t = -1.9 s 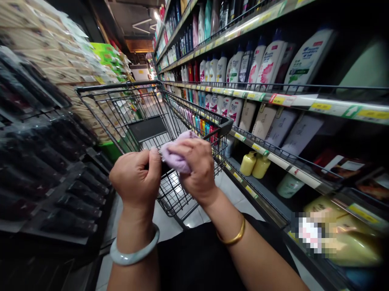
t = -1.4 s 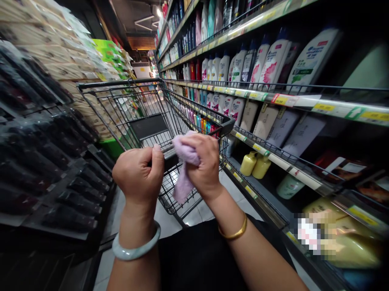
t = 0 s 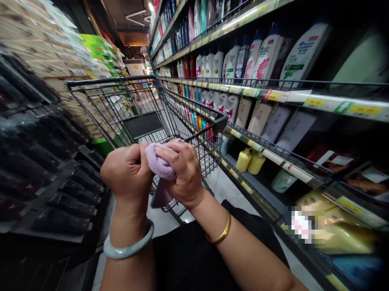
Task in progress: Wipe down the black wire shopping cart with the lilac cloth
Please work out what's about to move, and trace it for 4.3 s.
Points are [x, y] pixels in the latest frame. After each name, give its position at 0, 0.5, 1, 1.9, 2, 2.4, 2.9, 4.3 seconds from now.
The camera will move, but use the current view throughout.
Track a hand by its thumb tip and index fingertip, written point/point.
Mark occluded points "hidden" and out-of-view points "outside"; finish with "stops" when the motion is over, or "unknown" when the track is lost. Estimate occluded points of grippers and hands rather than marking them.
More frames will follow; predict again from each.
black wire shopping cart: [155, 136] [155, 136] [165, 133] [156, 142] [153, 141] [149, 141] [154, 140] [180, 137]
lilac cloth: [160, 167] [164, 166] [177, 162] [187, 160] [183, 161] [192, 154] [181, 158] [216, 142]
left hand: [146, 144]/[140, 168] [145, 143]/[139, 168] [150, 145]/[140, 165] [169, 144]/[160, 160] [169, 144]/[160, 160] [169, 146]/[158, 164] [162, 159]/[147, 180] [170, 144]/[162, 163]
right hand: [170, 159]/[163, 145] [172, 156]/[166, 145] [178, 150]/[177, 138] [188, 152]/[188, 142] [186, 155]/[184, 145] [193, 147]/[195, 136] [185, 154]/[182, 139] [215, 140]/[213, 126]

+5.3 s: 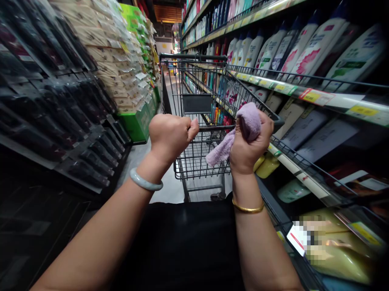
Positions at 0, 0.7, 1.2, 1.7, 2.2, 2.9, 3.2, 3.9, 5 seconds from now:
black wire shopping cart: [205, 120] [204, 119] [205, 118] [205, 119] [204, 118] [205, 116] [203, 114] [190, 111] [184, 110]
lilac cloth: [243, 129] [233, 133] [211, 146] [188, 156] [199, 151] [188, 156] [195, 151] [201, 144] [197, 146]
left hand: [195, 119]/[185, 136] [196, 119]/[186, 136] [195, 119]/[185, 134] [190, 117]/[180, 133] [185, 116]/[173, 133] [176, 112]/[163, 127] [169, 111]/[159, 125] [189, 118]/[185, 124] [198, 118]/[196, 123]
right hand: [239, 121]/[251, 112] [230, 128]/[236, 116] [213, 142]/[205, 133] [188, 156]/[182, 152] [198, 152]/[190, 146] [190, 156]/[186, 155] [196, 151]/[192, 149] [199, 144]/[194, 140] [194, 150]/[189, 148]

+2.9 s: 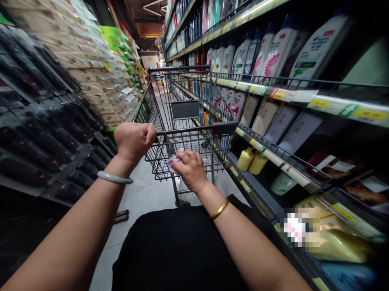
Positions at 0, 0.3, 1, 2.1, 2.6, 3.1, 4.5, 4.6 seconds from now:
black wire shopping cart: [184, 125] [181, 124] [168, 122] [162, 123] [157, 123] [154, 122] [142, 125] [143, 123]
lilac cloth: [174, 164] [180, 159] [182, 151] [181, 154] [176, 156] [181, 152] [174, 154] [176, 148]
left hand: [154, 125]/[144, 140] [147, 125]/[140, 139] [167, 129]/[166, 135] [175, 129]/[176, 133] [158, 126]/[160, 134] [169, 127]/[171, 135] [160, 126]/[161, 143] [159, 127]/[159, 143]
right hand: [176, 164]/[172, 163] [181, 159]/[177, 157] [180, 152]/[176, 149] [178, 158]/[173, 157] [177, 156]/[171, 153] [177, 154]/[171, 151] [176, 143]/[175, 138] [177, 139]/[176, 132]

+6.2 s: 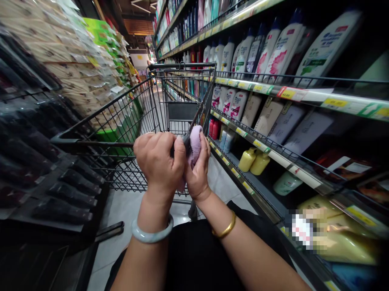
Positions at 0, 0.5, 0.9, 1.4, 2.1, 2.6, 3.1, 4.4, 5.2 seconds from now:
black wire shopping cart: [156, 128] [160, 129] [161, 129] [154, 129] [149, 129] [148, 133] [138, 136] [135, 141] [136, 139]
lilac cloth: [194, 147] [191, 156] [191, 151] [187, 151] [173, 154] [182, 152] [186, 152] [174, 155] [173, 156]
left hand: [180, 139]/[176, 151] [173, 138]/[165, 157] [174, 137]/[165, 158] [168, 138]/[161, 159] [144, 142]/[154, 160] [165, 138]/[157, 160] [163, 139]/[155, 163] [140, 145]/[134, 170] [146, 142]/[144, 163]
right hand: [182, 160]/[200, 135] [187, 155]/[196, 139] [191, 150]/[197, 138] [183, 153]/[189, 139] [172, 157]/[176, 141] [177, 152]/[182, 138] [180, 151]/[188, 137] [167, 160]/[173, 144] [168, 161]/[172, 146]

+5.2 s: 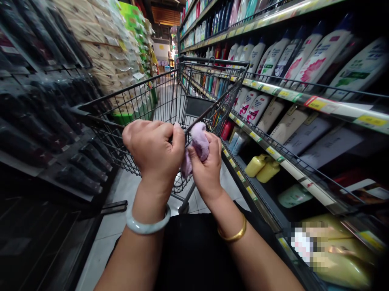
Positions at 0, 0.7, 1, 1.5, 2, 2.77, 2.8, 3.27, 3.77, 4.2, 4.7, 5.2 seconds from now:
black wire shopping cart: [169, 121] [174, 121] [173, 121] [176, 122] [178, 120] [188, 118] [187, 117] [192, 119] [187, 116] [175, 115] [159, 123] [158, 125]
lilac cloth: [197, 144] [201, 149] [198, 145] [198, 148] [201, 149] [193, 145] [192, 144] [181, 143] [175, 134] [172, 129] [175, 132] [179, 142]
left hand: [177, 125]/[172, 145] [188, 124]/[178, 144] [184, 124]/[175, 143] [182, 128]/[177, 141] [190, 123]/[183, 127] [159, 129]/[154, 129] [156, 130]/[151, 131] [173, 128]/[164, 119] [166, 121]/[162, 134] [154, 120]/[148, 138] [127, 120]/[128, 136] unknown
right hand: [191, 148]/[198, 134] [197, 147]/[204, 138] [195, 148]/[201, 137] [195, 146]/[200, 137] [197, 147]/[203, 137] [189, 143]/[198, 134] [188, 143]/[197, 133] [175, 148]/[181, 133] [177, 144]/[175, 129] [179, 133]/[174, 119] [177, 136]/[173, 126] [182, 144]/[178, 135]

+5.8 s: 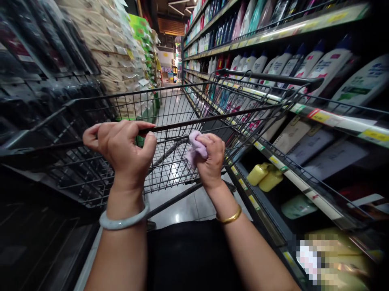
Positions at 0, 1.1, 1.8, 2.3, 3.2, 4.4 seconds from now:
black wire shopping cart: [165, 139] [169, 138] [162, 137] [156, 136] hidden [167, 135]
lilac cloth: [196, 147] [181, 156] [167, 158] [154, 163] [152, 173] [174, 166]
left hand: [152, 130]/[155, 131] [173, 136]/[167, 126] [130, 133]/[132, 136] [138, 132]/[137, 136] unknown
right hand: [193, 150]/[191, 141] [178, 162]/[175, 155] [164, 162]/[162, 155] [139, 181]/[134, 180] [151, 185]/[148, 183] [173, 171]/[171, 168]

